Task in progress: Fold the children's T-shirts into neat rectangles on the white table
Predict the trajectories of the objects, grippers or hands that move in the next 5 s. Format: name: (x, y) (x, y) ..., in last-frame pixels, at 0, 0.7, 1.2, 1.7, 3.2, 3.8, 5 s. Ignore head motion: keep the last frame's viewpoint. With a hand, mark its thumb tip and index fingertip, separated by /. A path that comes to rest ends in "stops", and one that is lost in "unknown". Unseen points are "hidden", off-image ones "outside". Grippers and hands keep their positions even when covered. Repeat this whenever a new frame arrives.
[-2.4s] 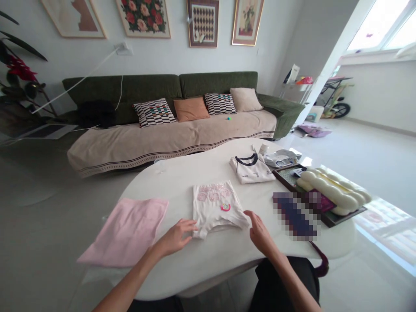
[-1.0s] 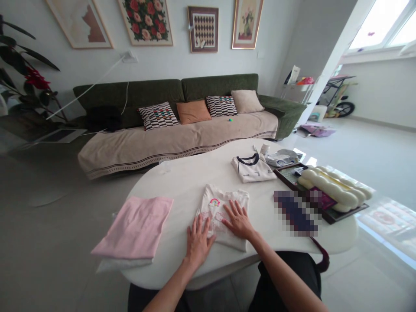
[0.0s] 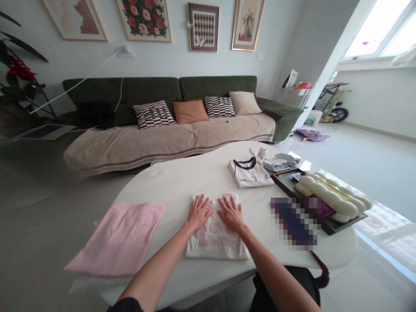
white T-shirt with pink print: (216, 228) (215, 226) (217, 237) (225, 252) (260, 166) (255, 174) (255, 174)
pink T-shirt with colorful print: (121, 238) (121, 238) (121, 238) (121, 238) (121, 238) (114, 240) (163, 288)
left hand: (211, 210)/(210, 198) (198, 229)/(192, 215) (193, 262)/(190, 248) (201, 281)/(205, 262) (245, 178)/(241, 175) (163, 223)/(162, 215) (162, 245)/(160, 240)
right hand: (220, 210)/(220, 199) (235, 235)/(242, 220) (249, 260)/(247, 255) (255, 265)/(253, 263) unknown

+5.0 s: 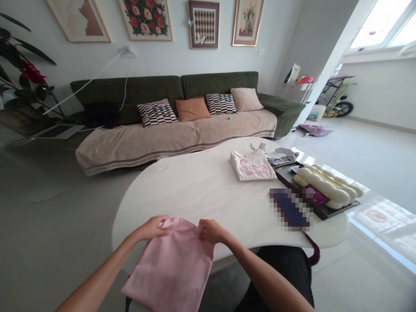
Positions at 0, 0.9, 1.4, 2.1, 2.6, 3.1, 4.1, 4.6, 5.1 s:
pink T-shirt with colorful print: (172, 264) (184, 222) (187, 242) (194, 223) (208, 168) (215, 142) (200, 173) (203, 206) (203, 206)
white garment with pale blue print: (159, 174) (159, 174) (159, 174) (157, 200) (143, 186) (139, 201) (139, 201) (138, 211) (130, 214)
left hand: (171, 226)/(169, 223) (163, 195)/(166, 191) (174, 195)/(173, 187) (147, 192)/(145, 192) (137, 155)/(133, 143) (189, 142)/(188, 142) (140, 196)/(148, 191) (158, 208)/(158, 199) (141, 204)/(131, 207)
right hand: (202, 230)/(200, 225) (219, 176)/(209, 173) (226, 186)/(219, 186) (225, 164)/(216, 163) (204, 92)/(200, 96) (254, 62)/(250, 65) (265, 177)/(258, 172) (238, 234)/(233, 221) (232, 238)/(229, 223)

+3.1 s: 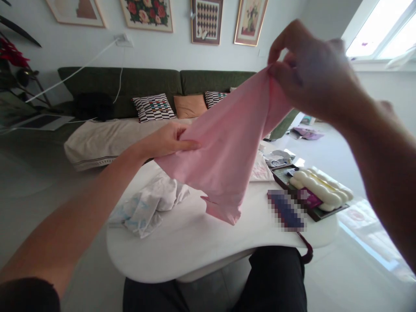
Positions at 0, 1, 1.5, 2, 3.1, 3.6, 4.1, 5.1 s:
pink T-shirt with colorful print: (226, 147) (205, 176) (204, 208) stops
white garment with pale blue print: (151, 204) (151, 204) (138, 213) (128, 215) (133, 202) stops
left hand: (200, 146)/(197, 145) (144, 199)/(150, 193) (157, 209)/(157, 199) (138, 205)/(128, 207) (195, 207)/(194, 195) (194, 206)/(191, 193) stops
right hand: (281, 72)/(270, 73) (270, 182)/(262, 177) (238, 235)/(233, 223) (232, 239)/(228, 225) (237, 210)/(235, 209) (226, 168)/(228, 168) (239, 170)/(239, 161) (206, 226)/(211, 212)

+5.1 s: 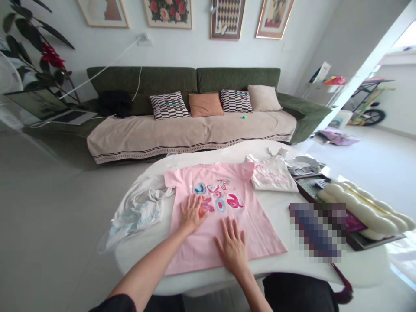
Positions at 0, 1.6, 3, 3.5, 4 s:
pink T-shirt with colorful print: (218, 214) (219, 214) (228, 217) stops
right hand: (216, 237)/(222, 220) (161, 286)/(170, 254) (205, 265)/(204, 246) unknown

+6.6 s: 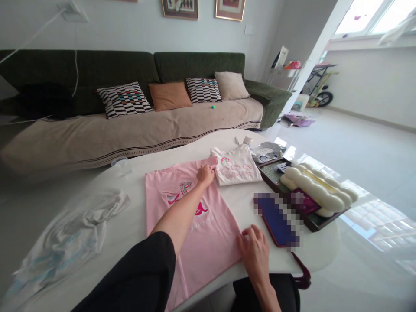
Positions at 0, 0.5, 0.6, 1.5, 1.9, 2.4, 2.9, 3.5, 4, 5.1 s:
pink T-shirt with colorful print: (192, 225) (179, 233) (180, 234) (175, 228) (175, 228) (175, 228) (170, 237) (170, 259) outside (167, 231)
left hand: (215, 169)/(213, 168) (165, 181)/(164, 175) (166, 183)/(164, 173) (195, 181)/(190, 171) (196, 180)/(190, 171) (189, 276)/(192, 249) outside/(167, 292) outside outside (146, 209)/(145, 196)
right hand: (242, 235)/(243, 235) (208, 275)/(197, 256) (206, 275)/(194, 259) (195, 247)/(195, 227) (195, 255)/(194, 233) (193, 258)/(194, 235) (188, 273)/(193, 245) outside/(193, 295) outside (184, 199)/(188, 186)

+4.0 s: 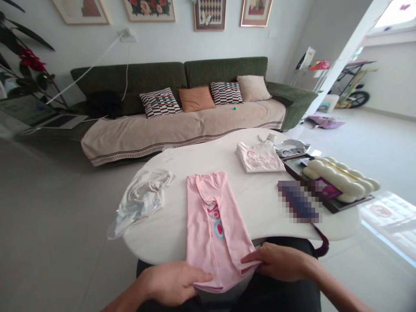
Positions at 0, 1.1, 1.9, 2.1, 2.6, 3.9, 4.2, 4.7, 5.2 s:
pink T-shirt with colorful print: (215, 227) (210, 197) (207, 199) (207, 199) (208, 221) (221, 214) (221, 214) (222, 213) (223, 231)
left hand: (198, 285)/(216, 280) (193, 181)/(191, 172) (208, 209)/(204, 194) (207, 216)/(203, 199) (186, 208)/(185, 200) (194, 203)/(190, 195) (196, 195)/(196, 193) (198, 188)/(198, 188) (203, 233)/(199, 225)
right hand: (261, 270)/(241, 267) (220, 177)/(222, 168) (213, 210)/(215, 195) (213, 216)/(216, 200) (211, 197)/(216, 184) (250, 192)/(249, 187) (243, 195)/(242, 193) (245, 190)/(243, 191) (248, 229)/(250, 230)

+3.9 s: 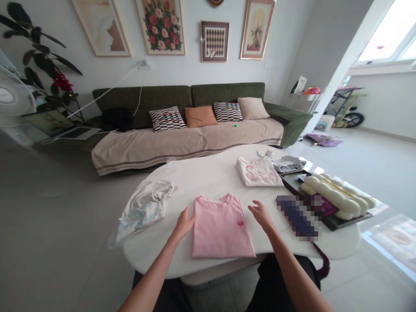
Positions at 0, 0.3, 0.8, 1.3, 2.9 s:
pink T-shirt with colorful print: (220, 227) (220, 227) (221, 226) (222, 245) hidden
left hand: (194, 214)/(190, 207) (196, 206)/(197, 205) (199, 200)/(198, 200) (201, 245)/(198, 237) (225, 198)/(225, 192)
right hand: (248, 205)/(248, 201) (242, 208)/(241, 207) (243, 203)/(241, 204) (247, 243)/(248, 245) unknown

